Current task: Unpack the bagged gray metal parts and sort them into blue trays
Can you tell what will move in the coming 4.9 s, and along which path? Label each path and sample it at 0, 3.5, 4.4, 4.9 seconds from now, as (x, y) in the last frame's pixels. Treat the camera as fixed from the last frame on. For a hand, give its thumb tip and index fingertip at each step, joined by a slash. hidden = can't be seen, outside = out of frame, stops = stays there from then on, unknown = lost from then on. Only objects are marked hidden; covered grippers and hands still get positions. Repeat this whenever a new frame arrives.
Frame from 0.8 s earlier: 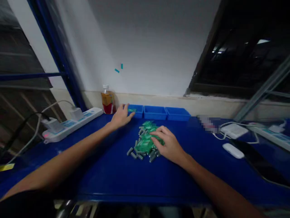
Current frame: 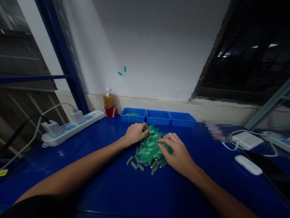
small green plastic bag of parts: (152, 128) (153, 124) (159, 127) (152, 121)
right hand: (160, 146)/(156, 144) (157, 124)/(155, 125) (167, 133)/(162, 128) (161, 131)/(154, 121)

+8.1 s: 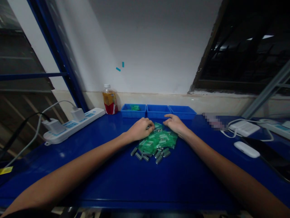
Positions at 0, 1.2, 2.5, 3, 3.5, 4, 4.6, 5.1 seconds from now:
small green plastic bag of parts: (158, 127) (152, 117) (134, 108) stops
small green plastic bag of parts: hidden hidden (150, 136) (141, 141) (145, 130) (142, 129) (144, 128) (128, 97)
left hand: (153, 128)/(154, 129) (149, 116)/(151, 120) (156, 138)/(156, 132) (139, 148)/(138, 137) (138, 132)/(140, 132) (143, 124)/(145, 131) (143, 127)/(147, 130) (126, 99)/(126, 97)
right hand: (162, 123)/(162, 117) (158, 120)/(154, 119) (155, 133)/(154, 130) (146, 149)/(145, 141) (147, 129)/(147, 136) (151, 136)/(143, 129) (154, 129)/(147, 126) (152, 133)/(146, 126)

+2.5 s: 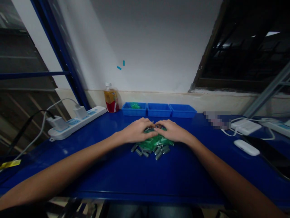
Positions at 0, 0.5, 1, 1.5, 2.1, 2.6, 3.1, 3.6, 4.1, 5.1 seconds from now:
small green plastic bag of parts: (150, 133) (140, 138) (145, 127) (142, 126) (143, 125) (128, 96) (135, 105) (136, 106) (136, 107) (132, 107)
left hand: (156, 135)/(156, 130) (139, 145)/(138, 134) (138, 129)/(140, 129) (143, 122)/(145, 128) (143, 124)/(147, 128) (127, 98)/(126, 95) (132, 103)/(134, 102) (132, 108)/(136, 104) unknown
right hand: (155, 131)/(154, 127) (146, 146)/(145, 138) (146, 126)/(147, 133) (151, 133)/(142, 127) (153, 126)/(147, 123) (151, 130)/(145, 123) (151, 130)/(146, 125) (151, 131)/(150, 128) (154, 129)/(154, 127) (151, 124)/(151, 132)

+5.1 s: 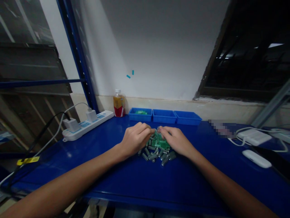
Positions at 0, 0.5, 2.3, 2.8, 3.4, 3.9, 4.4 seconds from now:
small green plastic bag of parts: (155, 137) (156, 133) (141, 112) stops
small green plastic bag of parts: hidden hidden (141, 137) (143, 138) (141, 129) (156, 131) (154, 135)
left hand: (151, 133)/(153, 132) (154, 128)/(156, 134) (137, 111)/(136, 113) (143, 133)/(144, 128) (142, 131)/(143, 129) (149, 140)/(155, 138) (149, 139)/(152, 136)

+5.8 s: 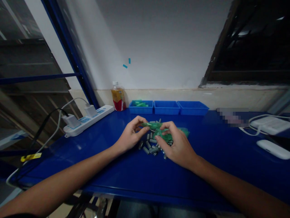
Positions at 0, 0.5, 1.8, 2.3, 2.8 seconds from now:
left hand: (151, 128)/(147, 127) (147, 130)/(148, 131) (147, 123)/(143, 127) (147, 124)/(143, 126) (144, 126)/(146, 124)
right hand: (157, 137)/(158, 131) (164, 128)/(163, 124) unknown

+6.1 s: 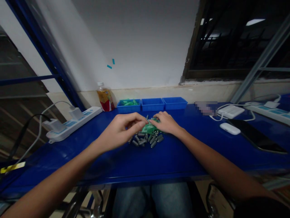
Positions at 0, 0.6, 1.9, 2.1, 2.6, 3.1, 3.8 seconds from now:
small gray metal cylinder: hidden hidden (146, 117) (146, 118) (144, 117) (143, 110) hidden
right hand: (150, 121)/(154, 120) (150, 123)/(153, 121) (146, 122)/(146, 118) (147, 121)/(146, 120) (145, 121)/(146, 118) (144, 109)/(145, 110) (146, 103)/(148, 102)

